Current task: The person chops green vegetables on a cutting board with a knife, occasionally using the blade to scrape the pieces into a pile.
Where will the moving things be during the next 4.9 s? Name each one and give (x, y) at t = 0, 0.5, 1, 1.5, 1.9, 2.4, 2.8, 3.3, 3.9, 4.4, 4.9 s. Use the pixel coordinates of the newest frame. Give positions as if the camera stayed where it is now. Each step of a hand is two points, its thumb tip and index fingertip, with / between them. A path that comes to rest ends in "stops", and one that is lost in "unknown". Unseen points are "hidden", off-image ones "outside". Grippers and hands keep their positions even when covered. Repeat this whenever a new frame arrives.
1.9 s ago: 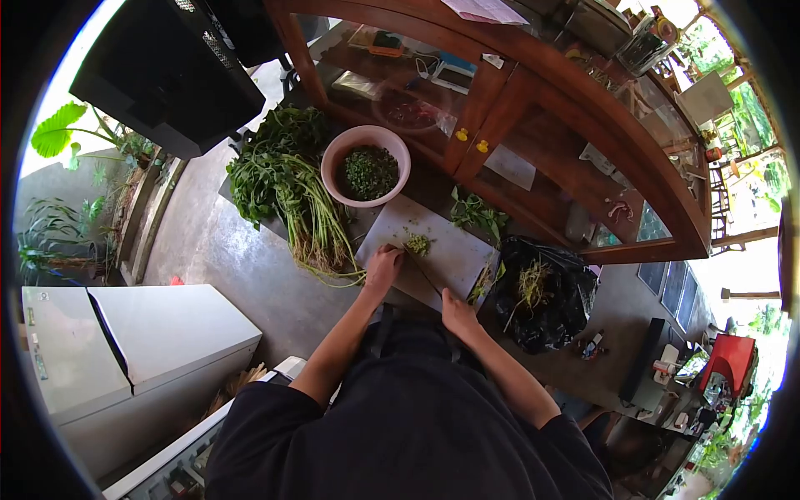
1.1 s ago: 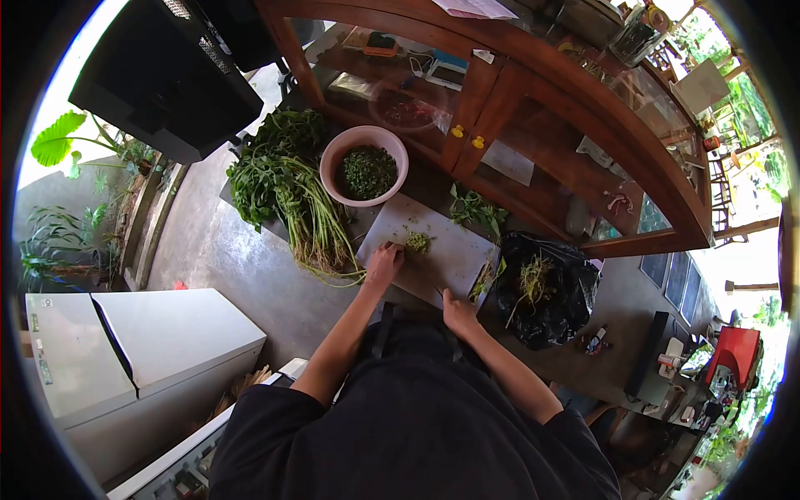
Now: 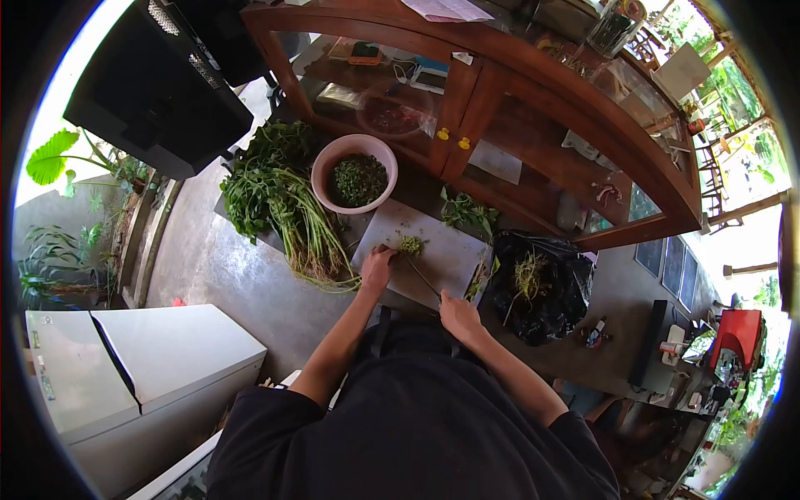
right hand: (441, 302)/(448, 292) (447, 301)/(450, 298) (441, 301)/(441, 286) (436, 299)/(437, 280) (444, 303)/(444, 288) (441, 300)/(446, 287) (440, 302)/(448, 293) (442, 299)/(444, 295) (445, 304)/(443, 286) stops

